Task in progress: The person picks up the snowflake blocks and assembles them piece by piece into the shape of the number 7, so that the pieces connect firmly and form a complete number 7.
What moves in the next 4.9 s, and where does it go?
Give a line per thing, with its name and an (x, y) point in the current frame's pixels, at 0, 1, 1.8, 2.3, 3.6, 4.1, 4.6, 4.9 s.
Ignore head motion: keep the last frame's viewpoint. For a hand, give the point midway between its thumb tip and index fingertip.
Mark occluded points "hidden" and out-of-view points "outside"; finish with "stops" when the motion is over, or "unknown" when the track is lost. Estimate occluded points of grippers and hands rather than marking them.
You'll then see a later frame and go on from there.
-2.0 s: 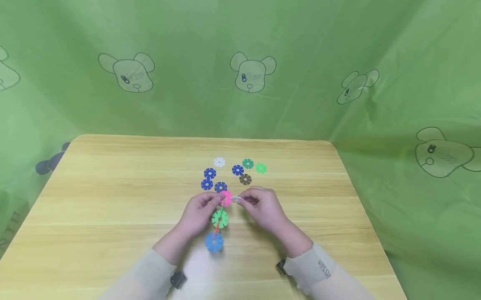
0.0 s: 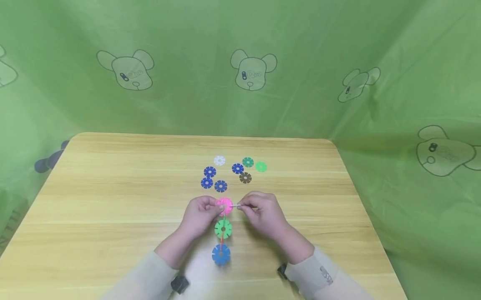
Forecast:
multicolored snowflake block chain: (223, 229) (223, 227) (213, 227) stops
white snowflake block: (236, 206) (233, 204) (221, 202) (221, 201) stops
brown snowflake block: (245, 178) (245, 178) (245, 178) (245, 176) (244, 182) (243, 196) (238, 204) (234, 201)
left hand: (234, 207) (237, 200) (231, 201) (230, 200) (228, 201) stops
right hand: (250, 206) (247, 204) (250, 193) (259, 174) (256, 183) (255, 193) (251, 198) (248, 199)

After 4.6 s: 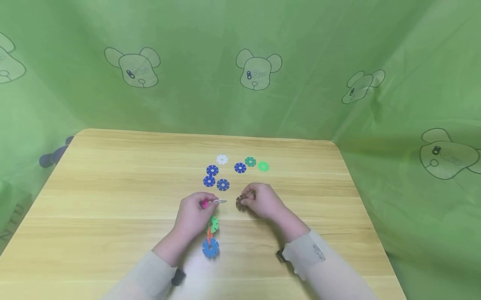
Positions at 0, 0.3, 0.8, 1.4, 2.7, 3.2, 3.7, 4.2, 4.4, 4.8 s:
brown snowflake block: (240, 203) (237, 200) (235, 201) (235, 203) (234, 206) stops
left hand: (229, 199) (229, 200) (230, 200) (235, 202) (238, 203) stops
right hand: (253, 198) (251, 198) (248, 198) (247, 199) (246, 201) (245, 202) (251, 188) (249, 180) (262, 172) (276, 166)

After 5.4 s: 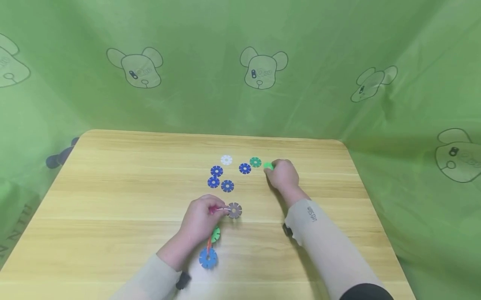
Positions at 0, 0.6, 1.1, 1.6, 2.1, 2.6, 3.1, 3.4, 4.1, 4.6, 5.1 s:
multicolored snowflake block chain: (215, 235) (211, 232) (204, 219) (205, 220) (203, 220) (205, 222) (204, 222) (204, 223) (195, 234) (186, 235) (181, 236)
white snowflake block: (224, 209) (220, 207) (212, 195) (213, 195) (211, 195) (213, 196) hidden hidden hidden hidden hidden
brown snowflake block: (234, 211) (230, 207) (221, 196) (222, 196) (220, 196) (223, 196) (222, 196) (221, 196) (218, 197) (210, 197) hidden
light green snowflake block: (268, 166) (268, 175) (257, 190) (236, 194) (233, 193) (231, 194) (229, 195) (227, 195) (226, 198) (219, 197) (216, 197)
left hand: (239, 209) (235, 207) (227, 195) (227, 195) (226, 195) (231, 196) (230, 197) (229, 196) (238, 197) (229, 195) (225, 196)
right hand: (281, 166) (280, 176) (270, 185) (250, 192) (248, 192) (247, 193) (246, 195) (245, 195) (243, 196) (255, 182) (273, 154)

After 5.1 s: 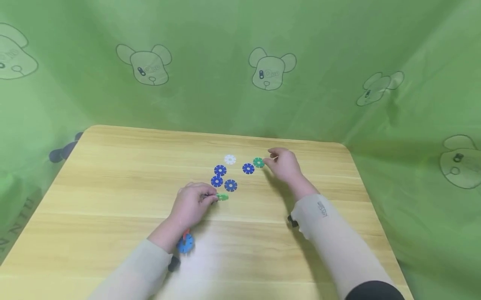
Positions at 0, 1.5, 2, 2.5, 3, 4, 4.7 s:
multicolored snowflake block chain: (186, 234) (186, 234) (188, 231) (189, 232) (192, 232) (198, 240) (198, 238)
teal green snowflake block: (259, 163) (257, 181) (241, 195) (236, 197) stops
left hand: (230, 196) (230, 195) (232, 195) (233, 196) (235, 195) (240, 197) (241, 195)
right hand: (277, 155) (268, 178) (253, 191) (249, 192) (250, 192) (250, 192) (251, 187)

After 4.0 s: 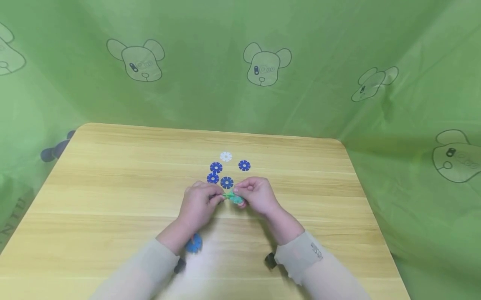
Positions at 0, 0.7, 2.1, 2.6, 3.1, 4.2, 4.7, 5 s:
dark blue snowflake block: (244, 166) (244, 166) (244, 165) (244, 165) (245, 173) (243, 189) stops
right hand: (246, 189) (247, 185) (258, 164) (256, 165) (257, 172) (258, 187) (260, 192) (257, 193)

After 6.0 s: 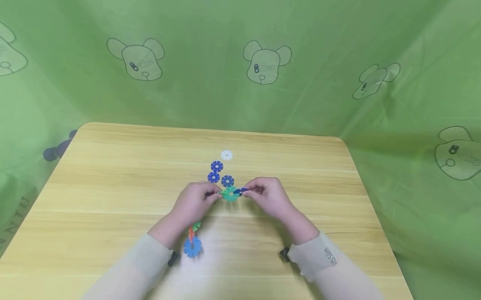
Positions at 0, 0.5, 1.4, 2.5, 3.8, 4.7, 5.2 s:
multicolored snowflake block chain: (195, 227) (193, 228) (189, 222) (184, 224) (187, 230) (187, 233) (186, 234)
light green snowflake block: (224, 193) (220, 194) (215, 188) (210, 192) (214, 196) stops
teal green snowflake block: (231, 194) (227, 194) (222, 189) (216, 191) (220, 196) stops
dark blue snowflake block: (240, 192) (236, 191) (232, 185) (226, 188) (230, 193) stops
white snowflake block: (227, 155) (227, 155) (227, 155) (226, 154) (244, 175) (245, 194) (244, 196)
left hand: (235, 195) (234, 194) (228, 188) (223, 191) (227, 195) (227, 199) (227, 199)
right hand: (255, 192) (252, 191) (247, 154) (238, 154) (254, 176) (259, 188) (258, 189)

